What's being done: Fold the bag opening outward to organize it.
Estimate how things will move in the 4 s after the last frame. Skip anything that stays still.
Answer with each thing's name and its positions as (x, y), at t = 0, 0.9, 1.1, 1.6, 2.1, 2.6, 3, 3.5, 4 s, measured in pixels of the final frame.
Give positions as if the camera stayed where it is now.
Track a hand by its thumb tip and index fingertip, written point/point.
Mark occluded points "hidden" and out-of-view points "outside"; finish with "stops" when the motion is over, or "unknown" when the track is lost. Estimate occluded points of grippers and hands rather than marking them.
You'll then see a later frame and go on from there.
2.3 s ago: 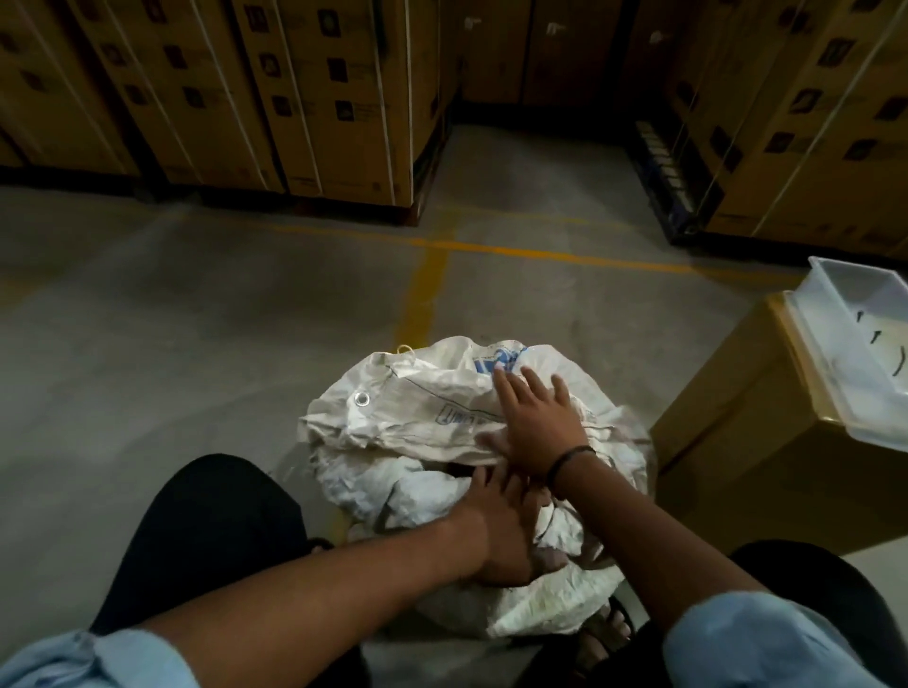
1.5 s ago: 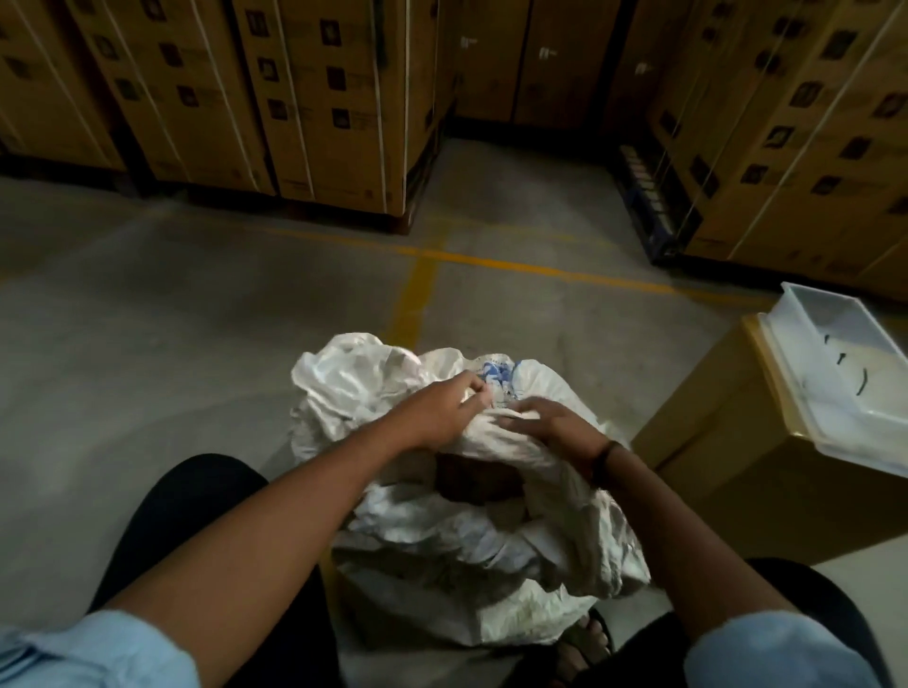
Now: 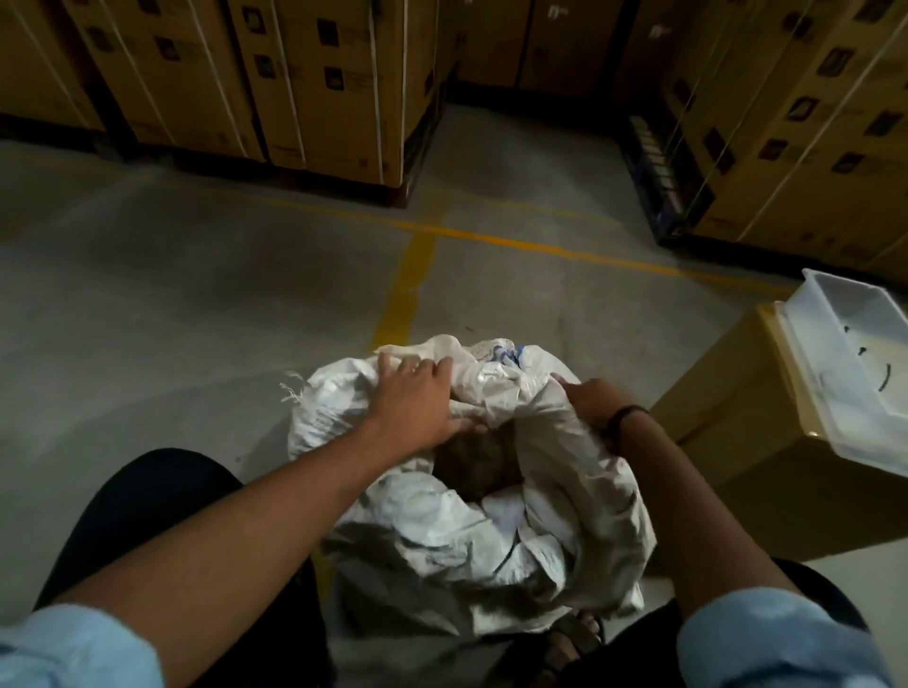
white woven sack: (475, 489) (476, 494) (477, 491) (467, 481) (466, 487) (480, 458) (489, 461) (479, 460) (480, 458)
left hand: (489, 427)/(454, 354) (525, 425)/(474, 346) (486, 451)/(442, 386) (423, 330)/(458, 358) (428, 374)/(412, 402) (400, 297)/(411, 319) (416, 304)/(437, 334) (437, 346)/(448, 359) (385, 334)/(412, 341)
right hand: (550, 377)/(567, 398) (504, 379)/(510, 381) (503, 399)/(510, 404) (437, 359)/(439, 327) (442, 337)/(468, 327) (432, 491)/(450, 399) (404, 462)/(394, 391) (463, 446)/(448, 393) (412, 451)/(447, 397)

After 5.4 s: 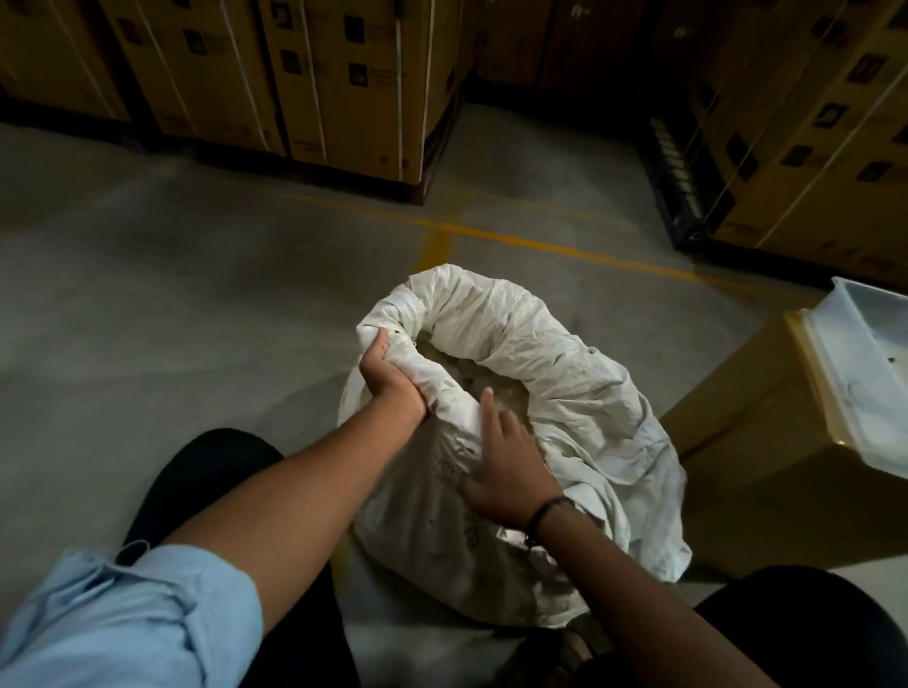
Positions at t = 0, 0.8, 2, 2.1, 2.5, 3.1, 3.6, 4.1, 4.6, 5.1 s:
white woven sack: (511, 447) (514, 464) (507, 466) (497, 465) (500, 464) (486, 465) (521, 467) (533, 477) (521, 463) (515, 462)
left hand: (390, 331)/(407, 334) (451, 460)/(465, 418) (481, 543)/(503, 437) (473, 511)/(484, 448) (508, 542)/(508, 504) (468, 643)/(452, 606) (575, 397)/(594, 373) (578, 379)/(561, 371) (541, 382)/(506, 362) (547, 376)/(527, 388)
right hand: (448, 475)/(483, 397) (471, 489)/(512, 399) (473, 503)/(487, 455) (463, 503)/(491, 442) (537, 472)/(631, 526) (600, 422)/(593, 427) (596, 471)/(591, 445) (563, 415)/(624, 346) (608, 409)/(604, 409) (517, 385)/(534, 370)

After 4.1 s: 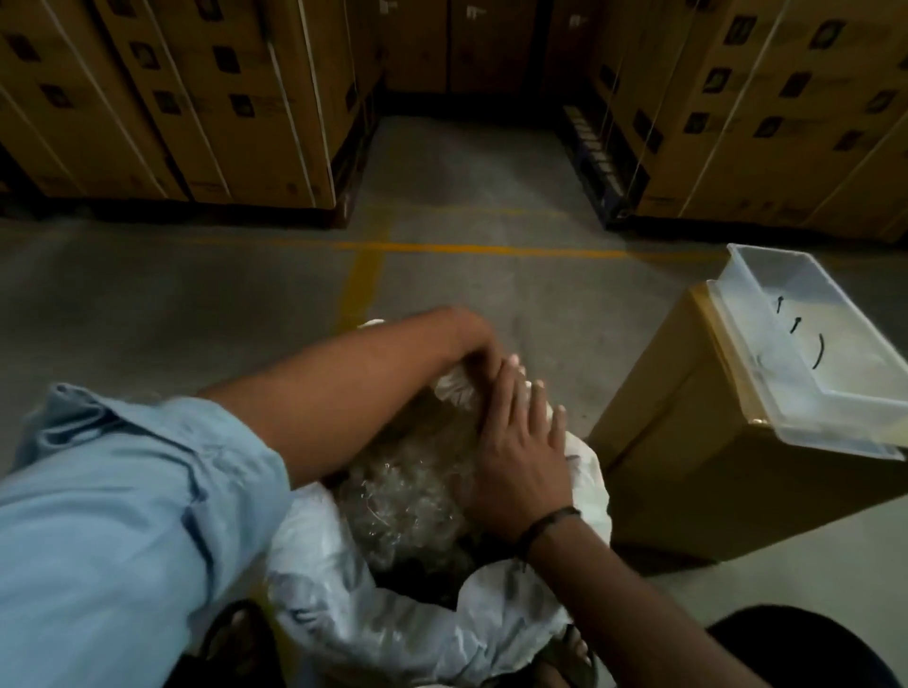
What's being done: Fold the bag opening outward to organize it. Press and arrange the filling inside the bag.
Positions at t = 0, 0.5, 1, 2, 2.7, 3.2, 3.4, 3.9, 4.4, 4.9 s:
white woven sack: (440, 525) (427, 510) (423, 509) (425, 498) (424, 507) (419, 512) (420, 505) (425, 504) (406, 505) (401, 533)
left hand: (481, 401)/(469, 392) (435, 414)/(405, 394) (428, 412)/(426, 422) (361, 375)/(319, 366) (287, 389)/(309, 410) (463, 396)/(459, 369) (473, 347)/(455, 359) (468, 332)/(446, 345) (553, 495)/(541, 484) (553, 613)/(509, 504)
right hand: (457, 451)/(509, 362) (509, 432)/(514, 428) (420, 418)/(443, 394) (357, 375)/(390, 396) (439, 400)/(467, 386) (458, 400)/(482, 375) (481, 411)/(551, 384) (533, 451)/(521, 441) (527, 408)/(536, 412) (565, 427)/(520, 441)

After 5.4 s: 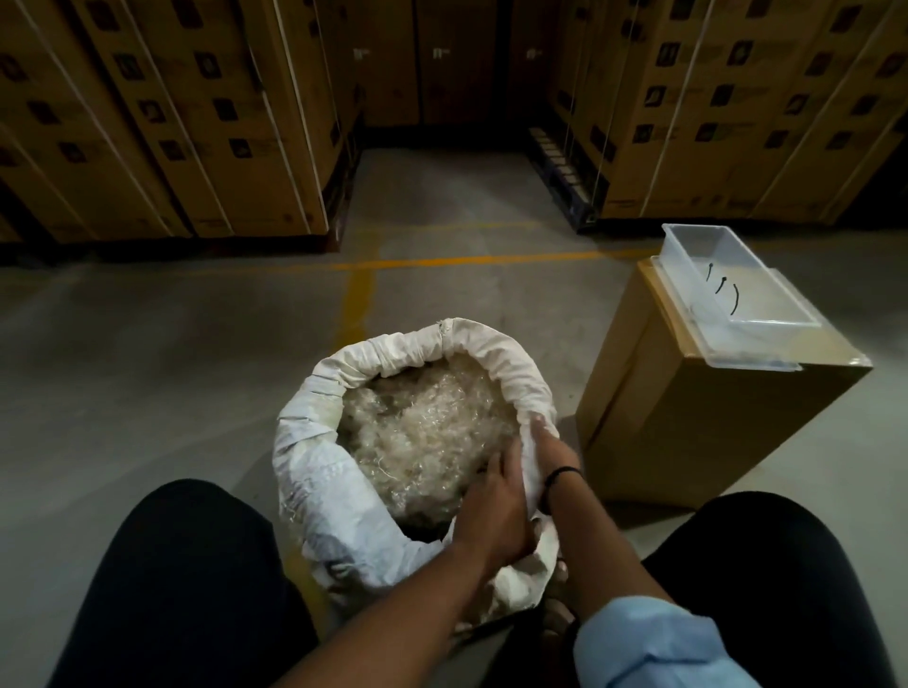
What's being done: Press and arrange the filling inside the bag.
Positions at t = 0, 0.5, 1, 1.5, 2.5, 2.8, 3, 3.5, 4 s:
white woven sack: (418, 468) (424, 468) (429, 469) (413, 460) (432, 456) (423, 453) (423, 457) (428, 455) (422, 447)
left hand: (537, 511)/(518, 437) (477, 567)/(482, 526) (383, 486)/(310, 488) (235, 416)/(282, 418) (278, 419)/(271, 447) (357, 431)/(286, 418) (328, 421)/(332, 437) (346, 376)/(315, 341) (352, 366)/(349, 374)
right hand: (537, 412)/(534, 443) (516, 444)/(542, 491) (464, 435)/(500, 387) (397, 518)/(383, 459) (396, 530)/(379, 484) (347, 589)/(365, 508) (359, 520)/(365, 464) (398, 369)/(396, 334) (405, 333)/(413, 338)

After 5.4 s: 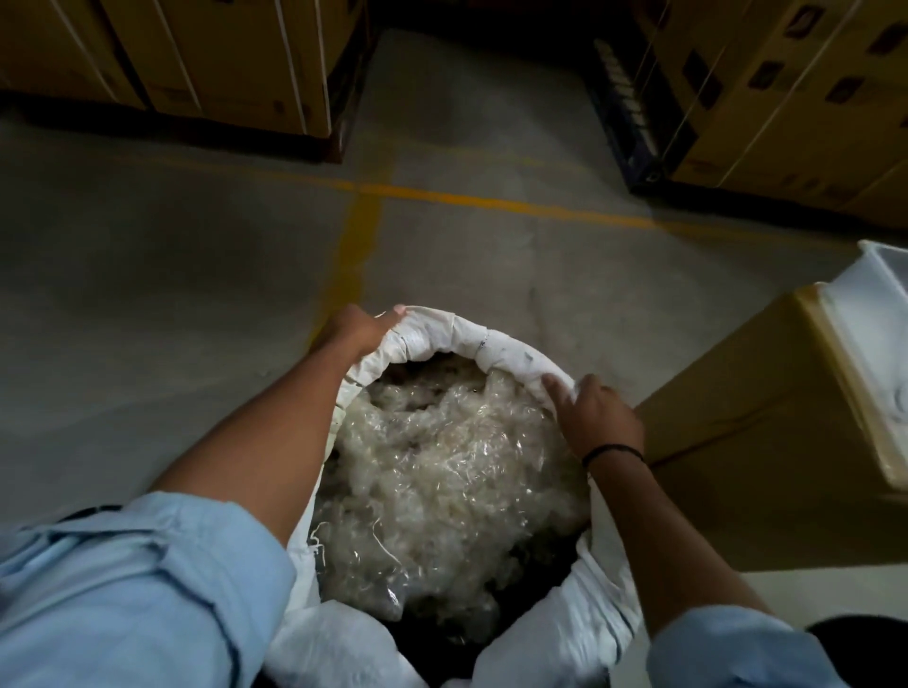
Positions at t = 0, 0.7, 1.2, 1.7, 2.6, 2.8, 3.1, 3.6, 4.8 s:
white woven sack: (454, 511) (447, 535) (436, 559) (441, 569) (448, 583) (457, 604) (455, 572) (463, 578) (455, 554)
left hand: (406, 306)/(367, 337) (401, 371)/(350, 342) (350, 398)/(289, 399) (270, 440)/(246, 478) (270, 512)/(186, 540) (401, 524)/(397, 497) (432, 629)/(421, 627) outside outside/(404, 671)
right hand: (549, 378)/(578, 399) (548, 426)/(603, 403) (567, 462)/(629, 457) (634, 504)/(648, 520) (589, 558)/(689, 535) (445, 665)/(455, 547) outside/(436, 679) outside/(447, 636) outside/(416, 640)

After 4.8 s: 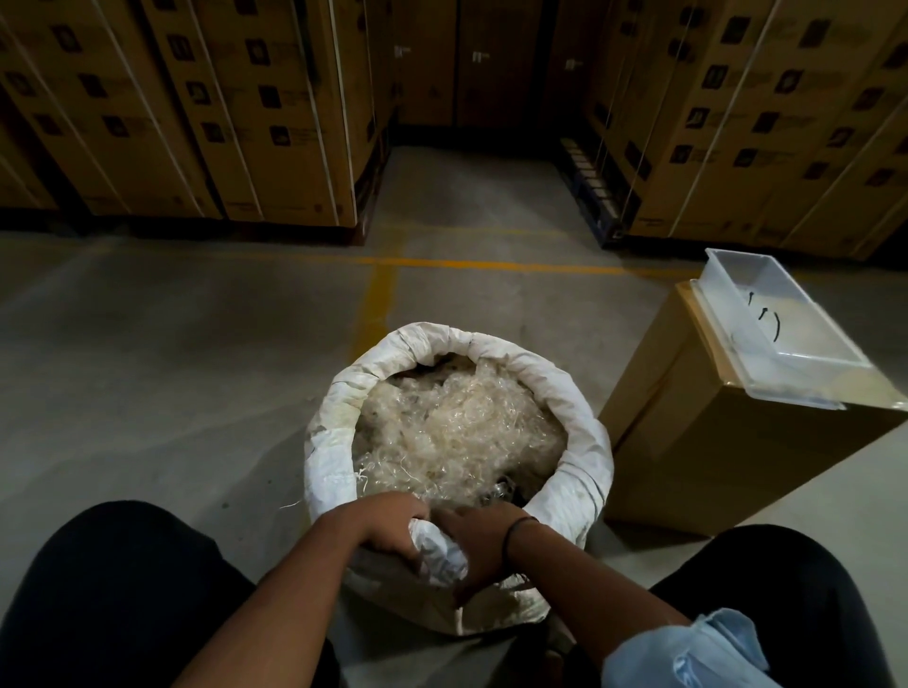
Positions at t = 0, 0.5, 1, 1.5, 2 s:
clear plastic scrap filling: (457, 431) (457, 431) (457, 431) (449, 432) (443, 413)
left hand: (426, 566)/(425, 531) (423, 563)/(423, 534) (431, 556)/(433, 532) (437, 430)/(410, 402) (425, 401)/(409, 378)
right hand: (454, 606)/(432, 510) (441, 587)/(433, 528) (436, 564)/(421, 502) (460, 429)/(475, 389) (450, 413)/(459, 382)

